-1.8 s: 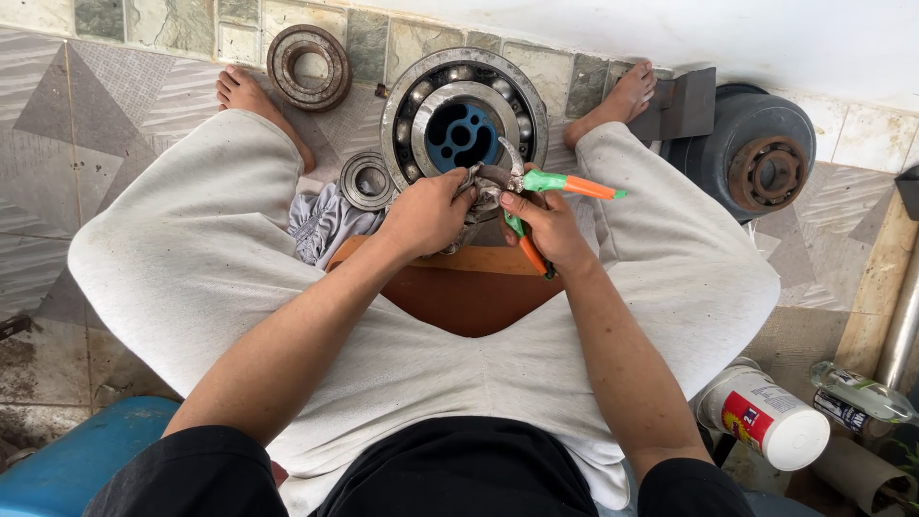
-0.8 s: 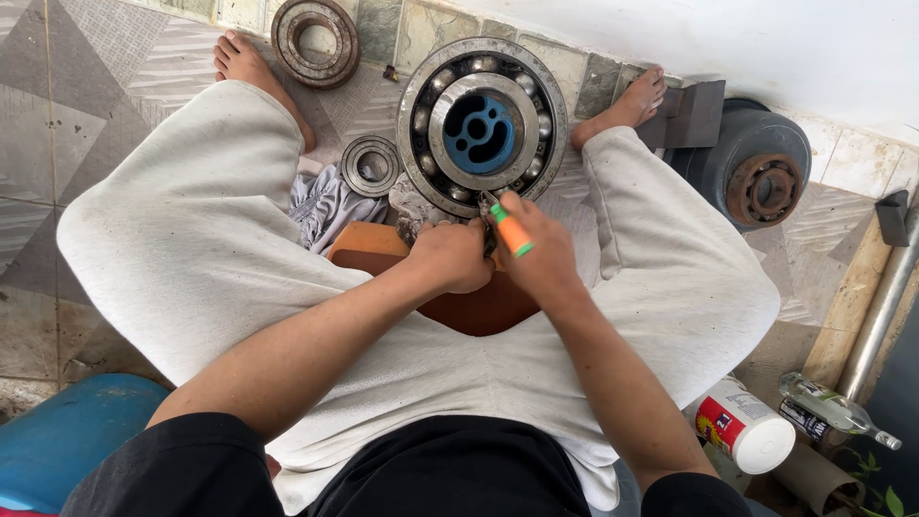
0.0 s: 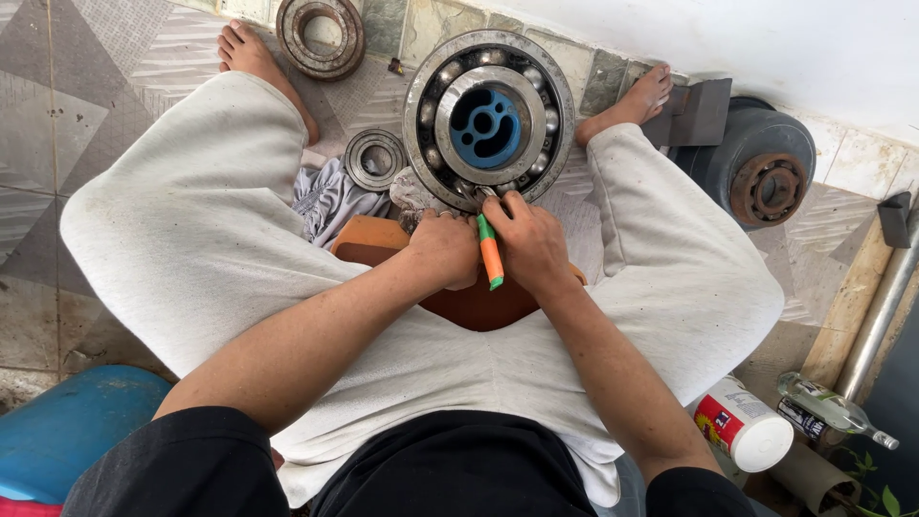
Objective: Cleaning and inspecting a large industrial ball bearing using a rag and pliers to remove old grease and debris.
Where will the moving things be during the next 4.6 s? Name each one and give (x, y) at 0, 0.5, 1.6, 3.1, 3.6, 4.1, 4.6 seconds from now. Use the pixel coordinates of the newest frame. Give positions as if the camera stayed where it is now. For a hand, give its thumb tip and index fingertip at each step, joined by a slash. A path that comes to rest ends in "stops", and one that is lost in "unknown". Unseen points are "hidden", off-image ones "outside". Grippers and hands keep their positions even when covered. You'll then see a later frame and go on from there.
green and orange handled pliers: (485, 224) (491, 230) (591, 193) (565, 182) (530, 191) (513, 186) (514, 181)
greasy gray-brown rag: (416, 218) (419, 218) (514, 204) (521, 178) (492, 225) (498, 224) (506, 223)
left hand: (473, 258)/(469, 227) (477, 260)/(472, 233) (476, 197)/(473, 172) (524, 262)/(519, 198) (422, 155)/(409, 141) (404, 124)/(394, 98) (405, 126)/(395, 101)
right hand: (498, 223)/(488, 204) (478, 241)/(489, 208) (560, 202)/(567, 207) (522, 181)/(547, 153) (514, 213)/(524, 188) (518, 192)/(514, 188) (509, 194)/(536, 200)

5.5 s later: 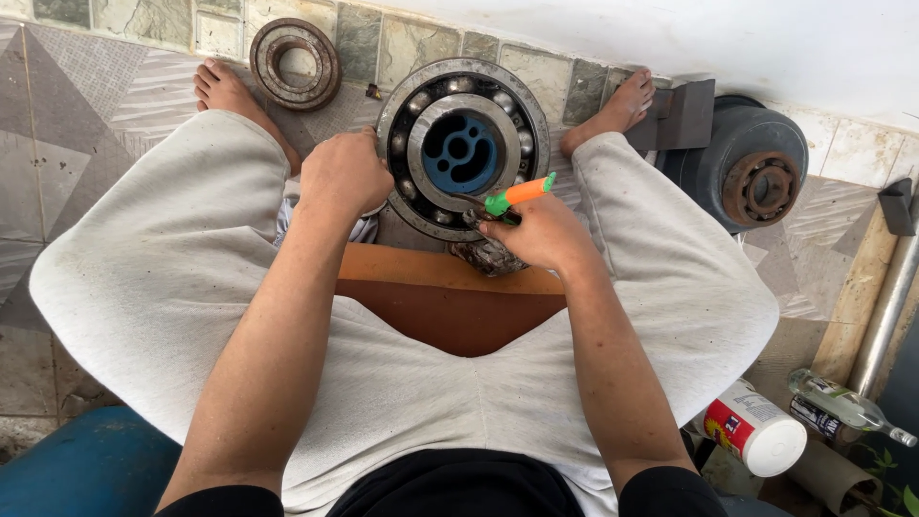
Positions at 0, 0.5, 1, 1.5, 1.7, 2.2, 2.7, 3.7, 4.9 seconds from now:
green and orange handled pliers: (498, 205) (504, 207) (478, 215) (486, 214) (517, 203) (580, 186) (551, 177) (534, 153) (545, 131)
greasy gray-brown rag: (488, 254) (488, 254) (482, 252) (489, 251) (500, 249) (524, 222) (495, 198) (434, 229) (507, 222)
left hand: (378, 165)/(366, 143) (376, 169)/(369, 145) (368, 167)/(377, 179) (370, 173)/(370, 166) (370, 173)/(369, 164) (474, 176)/(453, 162) (501, 219)/(464, 227) (432, 180)/(431, 157) (400, 171)/(367, 122)
right hand: (484, 221)/(492, 212) (486, 225)/(503, 220) (475, 232)/(469, 209) (477, 235)/(462, 221) (496, 237)/(501, 217) (529, 190)/(535, 169) (535, 182)/(531, 167) (543, 171)/(544, 132) (504, 244)/(515, 225)

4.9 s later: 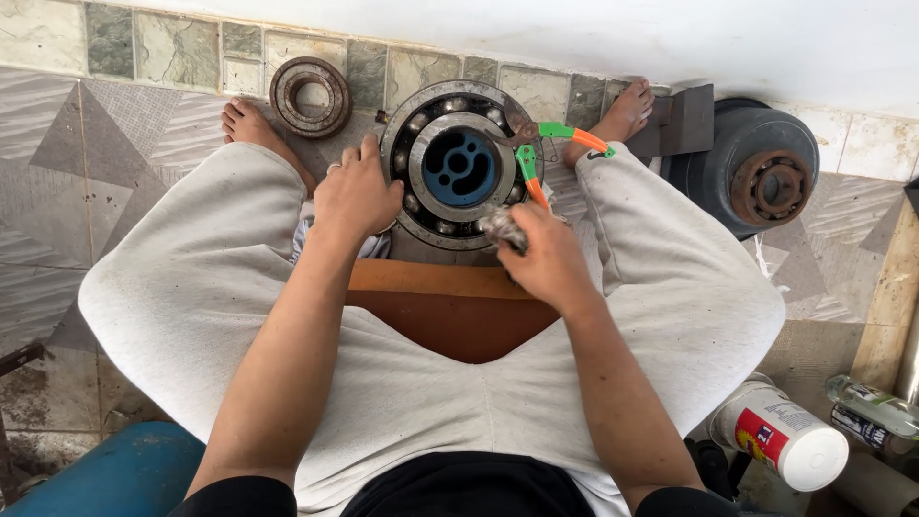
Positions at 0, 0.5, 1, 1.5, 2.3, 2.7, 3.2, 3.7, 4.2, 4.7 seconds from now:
greasy gray-brown rag: (503, 227) (500, 228) (482, 236) (491, 244) (483, 228) (488, 229) (491, 231) (501, 227) (487, 236) (485, 232)
left hand: (401, 185)/(370, 142) (396, 179)/(372, 139) (395, 176)/(374, 139) stops
right hand: (501, 248)/(510, 230) (491, 259)/(470, 231) (483, 255)/(466, 237) (491, 233)/(482, 226) (460, 261)/(473, 240) (459, 266)/(469, 239) (459, 267)/(473, 237) (461, 266)/(473, 241) (463, 270)/(466, 238) (470, 260)/(463, 240)

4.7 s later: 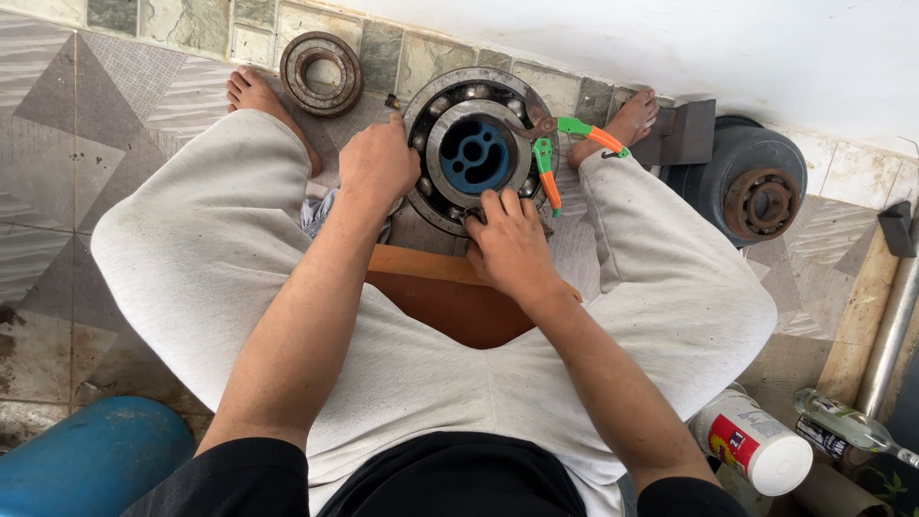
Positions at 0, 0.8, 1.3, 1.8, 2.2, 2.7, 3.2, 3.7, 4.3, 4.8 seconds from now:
greasy gray-brown rag: (495, 221) (517, 226) (507, 235) (492, 237) (497, 241) (496, 239) (512, 232) (532, 239) (531, 241) (525, 245)
right hand: (478, 248)/(472, 227) (473, 237)/(476, 229) (515, 220)/(511, 217) (499, 217)/(489, 226) (494, 219)/(492, 228) (493, 226)/(483, 230) (489, 254)/(481, 231) (458, 259)/(470, 226) (467, 264)/(471, 230) (451, 268)/(459, 230)

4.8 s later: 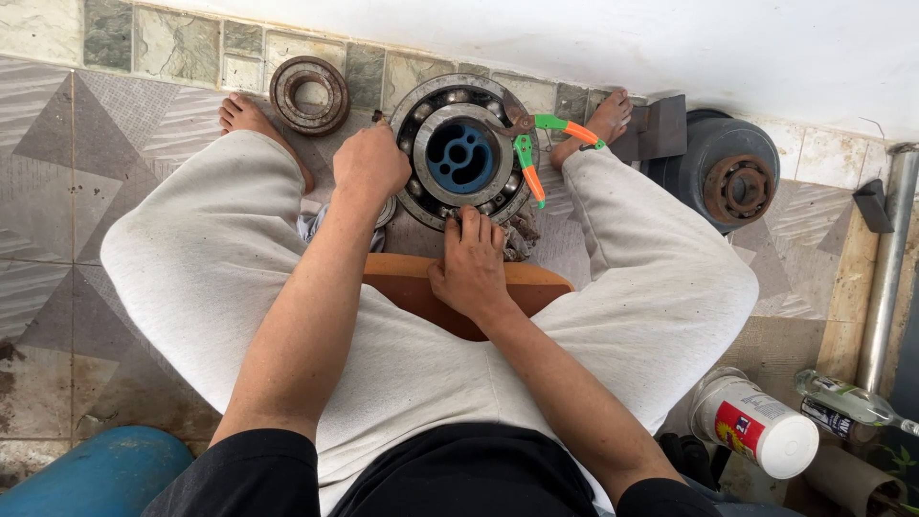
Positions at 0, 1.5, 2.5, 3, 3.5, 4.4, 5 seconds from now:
greasy gray-brown rag: (514, 234) (511, 234) (492, 232) (520, 225) (511, 219) (479, 221) (502, 226)
left hand: (392, 151)/(380, 131) (392, 153)/(379, 129) (481, 175)/(488, 147) (508, 203)/(518, 208) (498, 181)/(498, 204) (492, 183)/(478, 179) (500, 226)/(508, 229)
right hand: (445, 262)/(450, 225) (439, 263)/(440, 225) (556, 249)/(526, 204) (585, 253)/(567, 202) (552, 241)/(557, 197) (516, 231)/(509, 237) (522, 220)/(518, 202)

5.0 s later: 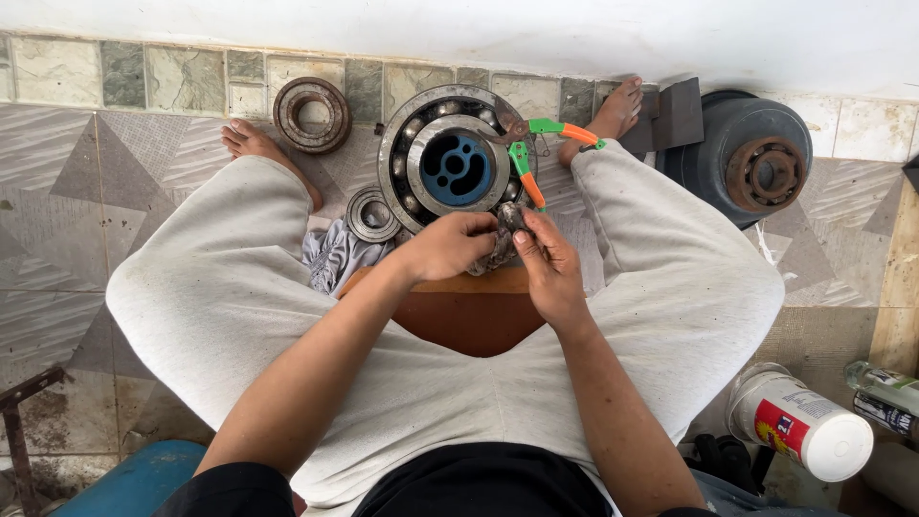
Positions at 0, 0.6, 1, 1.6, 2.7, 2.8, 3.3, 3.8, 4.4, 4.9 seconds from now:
greasy gray-brown rag: (500, 238) (490, 242) (480, 234) (481, 237) (497, 231) (495, 230) (483, 234) (482, 239) (470, 235) (482, 233)
left hand: (498, 238)/(507, 240) (445, 188)/(450, 181) (404, 188)/(373, 153) (400, 188)/(371, 150) (402, 187)/(373, 149) (402, 188)/(373, 149) (404, 185)/(373, 148) (406, 180)/(373, 147) (411, 173)/(375, 150) (408, 173)/(373, 150)
right hand: (520, 232)/(514, 213) (503, 253)/(486, 231) (479, 263)/(473, 230) (478, 261)/(468, 232) (480, 253)/(469, 228) (473, 252)/(470, 228) (479, 261)/(470, 231) (473, 255)/(464, 235) (458, 242)/(453, 237) (465, 242)/(471, 231)

